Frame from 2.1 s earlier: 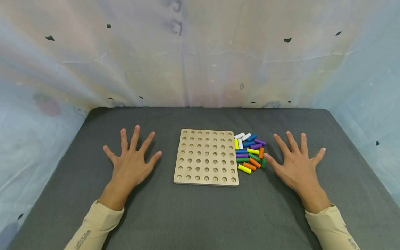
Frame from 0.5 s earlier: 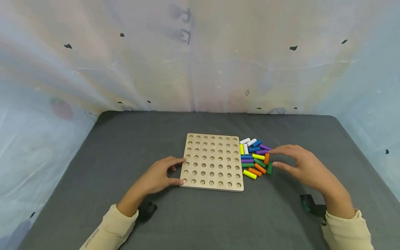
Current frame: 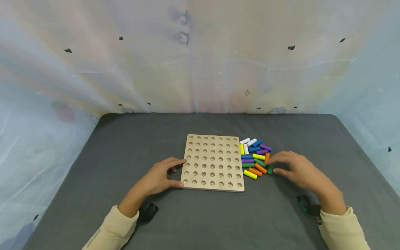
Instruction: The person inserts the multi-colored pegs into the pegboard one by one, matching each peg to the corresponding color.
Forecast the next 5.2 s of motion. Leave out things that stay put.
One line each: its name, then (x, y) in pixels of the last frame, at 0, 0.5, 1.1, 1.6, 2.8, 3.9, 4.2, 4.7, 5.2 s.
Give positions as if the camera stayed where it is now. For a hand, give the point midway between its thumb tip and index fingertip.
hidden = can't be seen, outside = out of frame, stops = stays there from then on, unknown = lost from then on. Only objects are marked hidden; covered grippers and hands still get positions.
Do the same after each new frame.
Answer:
green peg: (271, 169) (271, 170) (272, 168) (273, 168) (274, 162) (271, 158) (262, 153) (235, 144) (213, 140)
right hand: (268, 169) (268, 172) (269, 171) (268, 171) (269, 165) (268, 161) (258, 158) (232, 149) (209, 144)

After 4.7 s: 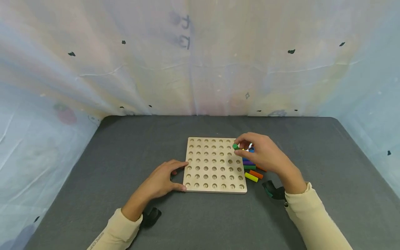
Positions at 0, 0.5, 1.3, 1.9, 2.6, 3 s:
green peg: (236, 147) (214, 142) (197, 134) (192, 135) stops
right hand: (233, 151) (210, 146) (193, 138) (188, 139) (188, 140) (199, 138)

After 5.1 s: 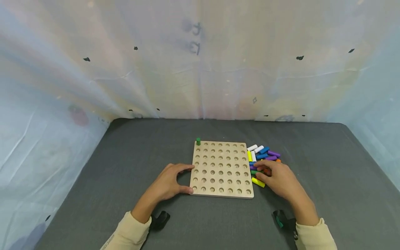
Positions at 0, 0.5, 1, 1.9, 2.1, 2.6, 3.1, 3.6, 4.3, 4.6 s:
green peg: (254, 172) (255, 172) (259, 173) (265, 166) (266, 162) (265, 161) (266, 159) (266, 158) (261, 157) (251, 149)
right hand: (253, 172) (254, 172) (258, 173) (261, 167) (262, 164) (262, 163) (263, 162) (262, 161) (257, 160) (247, 152)

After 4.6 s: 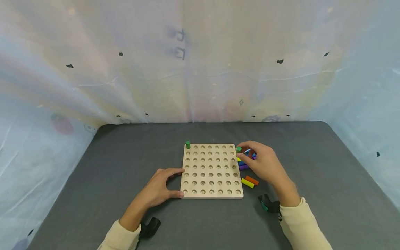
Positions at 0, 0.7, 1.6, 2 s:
green peg: (239, 149) (209, 141) (196, 142) hidden
right hand: (235, 153) (205, 145) (193, 144) unknown

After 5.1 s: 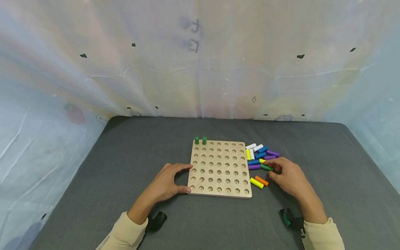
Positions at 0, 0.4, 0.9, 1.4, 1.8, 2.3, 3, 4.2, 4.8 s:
green peg: (267, 168) (267, 168) (268, 170) (269, 167) (271, 163) (272, 162) (271, 159) (249, 147) (226, 141)
right hand: (264, 170) (263, 171) (262, 172) (264, 168) (266, 165) (267, 164) (268, 161) (246, 150) (222, 143)

